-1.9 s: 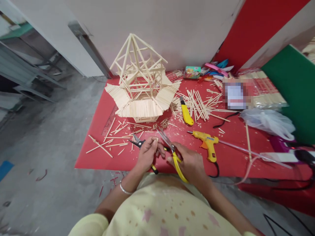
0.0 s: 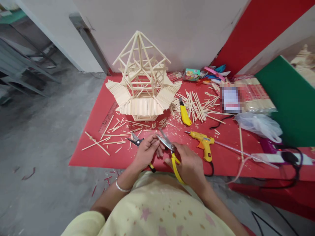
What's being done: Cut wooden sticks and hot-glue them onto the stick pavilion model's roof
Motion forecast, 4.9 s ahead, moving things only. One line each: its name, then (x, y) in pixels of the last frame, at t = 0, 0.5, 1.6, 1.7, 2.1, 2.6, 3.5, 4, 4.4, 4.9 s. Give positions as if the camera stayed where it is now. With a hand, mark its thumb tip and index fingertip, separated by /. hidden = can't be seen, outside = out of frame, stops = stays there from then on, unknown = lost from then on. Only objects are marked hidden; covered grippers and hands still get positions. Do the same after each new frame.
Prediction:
yellow hot glue gun: (204, 141) (204, 141) (204, 141) (204, 141) (204, 141) (204, 141) (204, 140) (189, 100) (161, 26) (159, 33)
short wooden stick: (159, 138) (158, 138) (151, 128) (150, 120) (144, 93) (152, 104) (152, 129) (130, 94) (137, 71) (140, 69)
left hand: (161, 141)/(161, 141) (161, 142)/(162, 144) (150, 130)/(150, 137) (147, 124)/(147, 125) (133, 95)/(136, 95) (148, 105)/(148, 109) (149, 128)/(144, 124) (134, 94)/(136, 99) (138, 67)/(138, 75) (140, 66)/(141, 70)
right hand: (170, 157)/(173, 144) (167, 156)/(169, 148) (155, 127)/(151, 129) (155, 115)/(152, 119) (148, 95)/(150, 86) (151, 105)/(148, 103) (207, 151)/(208, 147) unknown

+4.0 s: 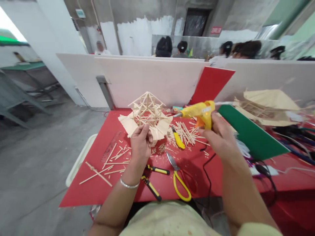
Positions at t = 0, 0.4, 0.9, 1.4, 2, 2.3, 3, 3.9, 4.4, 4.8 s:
yellow hot glue gun: (182, 128) (163, 92) (161, 93) (157, 95) (157, 95) (157, 95) (158, 95) (185, 141) (197, 162) (197, 162)
short wooden stick: (146, 125) (150, 111) (150, 110) (149, 110) (149, 109) (149, 109) (149, 110) (157, 144) (150, 151) (151, 154)
left hand: (149, 125)/(148, 128) (151, 109)/(150, 113) (151, 108)/(150, 110) (150, 107)/(150, 109) (150, 107)/(149, 110) (150, 107)/(150, 109) (151, 107)/(150, 110) (159, 142)/(156, 145) (152, 150)/(151, 152) (152, 154)/(152, 154)

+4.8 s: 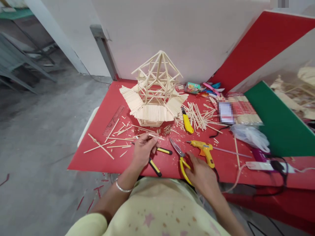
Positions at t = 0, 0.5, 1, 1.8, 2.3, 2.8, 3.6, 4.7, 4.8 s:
scissors with yellow and red handles: (182, 157) (185, 158) (179, 157) (172, 161) (173, 164) (175, 168) (172, 168) (172, 164) (171, 164)
short wooden stick: (156, 137) (161, 140) (165, 143) (159, 148) (160, 151) (163, 155) (159, 155) (157, 151) (158, 151)
left hand: (157, 137)/(157, 136) (160, 143)/(159, 139) (167, 146)/(166, 141) (160, 150)/(163, 148) (161, 151)/(162, 149) (165, 156)/(164, 157) (161, 156)/(162, 156) (161, 153)/(160, 154) (160, 153)/(160, 154)
right hand: (189, 166)/(189, 153) (177, 162)/(179, 149) (172, 159)/(175, 145) (166, 163)/(167, 153) (167, 164)/(167, 155) (173, 168)/(171, 158) (171, 169)/(169, 157) stops

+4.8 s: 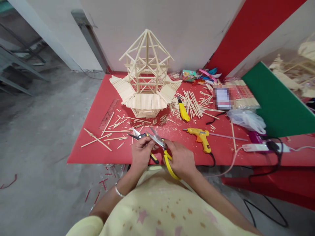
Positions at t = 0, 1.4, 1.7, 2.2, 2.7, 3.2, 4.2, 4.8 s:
scissors with yellow and red handles: (165, 149) (172, 148) (170, 147) (186, 143) (172, 150) (175, 151) (183, 144) (183, 144)
short wooden stick: (153, 139) (155, 135) (154, 137) (153, 139) (155, 140) (159, 139) (159, 116) (152, 64)
left hand: (155, 140)/(155, 141) (156, 136)/(156, 134) (158, 139)/(157, 142) (154, 142)/(154, 142) (157, 140)/(157, 141) (159, 139)/(160, 139) (152, 112)/(148, 120) (147, 57)/(148, 73)
right hand: (166, 155)/(165, 142) (169, 151)/(171, 141) (170, 150)/(170, 139) (182, 147)/(182, 137) (172, 154)/(168, 143) (174, 153)/(170, 145) (167, 109)/(165, 110) (161, 66)/(161, 63)

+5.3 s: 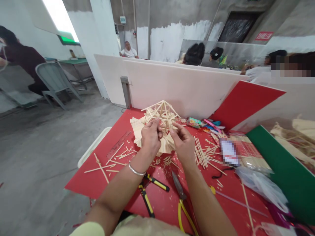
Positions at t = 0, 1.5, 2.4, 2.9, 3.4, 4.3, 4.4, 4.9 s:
yellow hot glue gun: (213, 190) (213, 190) (213, 190) (213, 190) (205, 188) (162, 107) (160, 107) (157, 106)
short wooden stick: (166, 126) (165, 127) (166, 128) (161, 129) (161, 134) (156, 121) stops
left hand: (160, 117)/(158, 122) (160, 118)/(159, 123) (161, 118)/(159, 123) (161, 122)/(158, 131) (161, 133)/(161, 137) (157, 119)/(159, 124) stops
right hand: (171, 130)/(172, 123) (171, 132)/(170, 126) (171, 133)/(171, 127) (196, 173)/(193, 167) (207, 201)/(209, 200) (169, 114)/(175, 106) (168, 114)/(173, 105) (166, 112)/(171, 105)

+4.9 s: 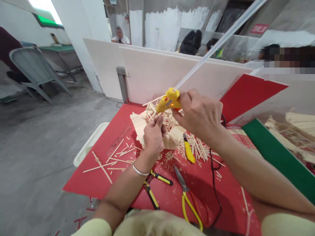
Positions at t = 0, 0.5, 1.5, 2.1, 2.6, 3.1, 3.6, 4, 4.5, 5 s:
yellow hot glue gun: (169, 100) (167, 100) (169, 99) (169, 100) (169, 100) (172, 99) (174, 99) (183, 101) (188, 104) (188, 104)
left hand: (164, 115)/(163, 119) (163, 115)/(163, 119) (165, 117)/(164, 121) (167, 120)/(165, 119) (169, 120)/(165, 121) (167, 117)/(164, 119) stops
right hand: (175, 107)/(180, 100) (174, 106)/(179, 99) (177, 105)/(180, 98) (176, 106)/(180, 98) (178, 106)/(181, 98) (179, 105)/(182, 98) (181, 106)/(184, 97) (191, 108)/(196, 100) (194, 111)/(200, 104) (194, 109)/(199, 103)

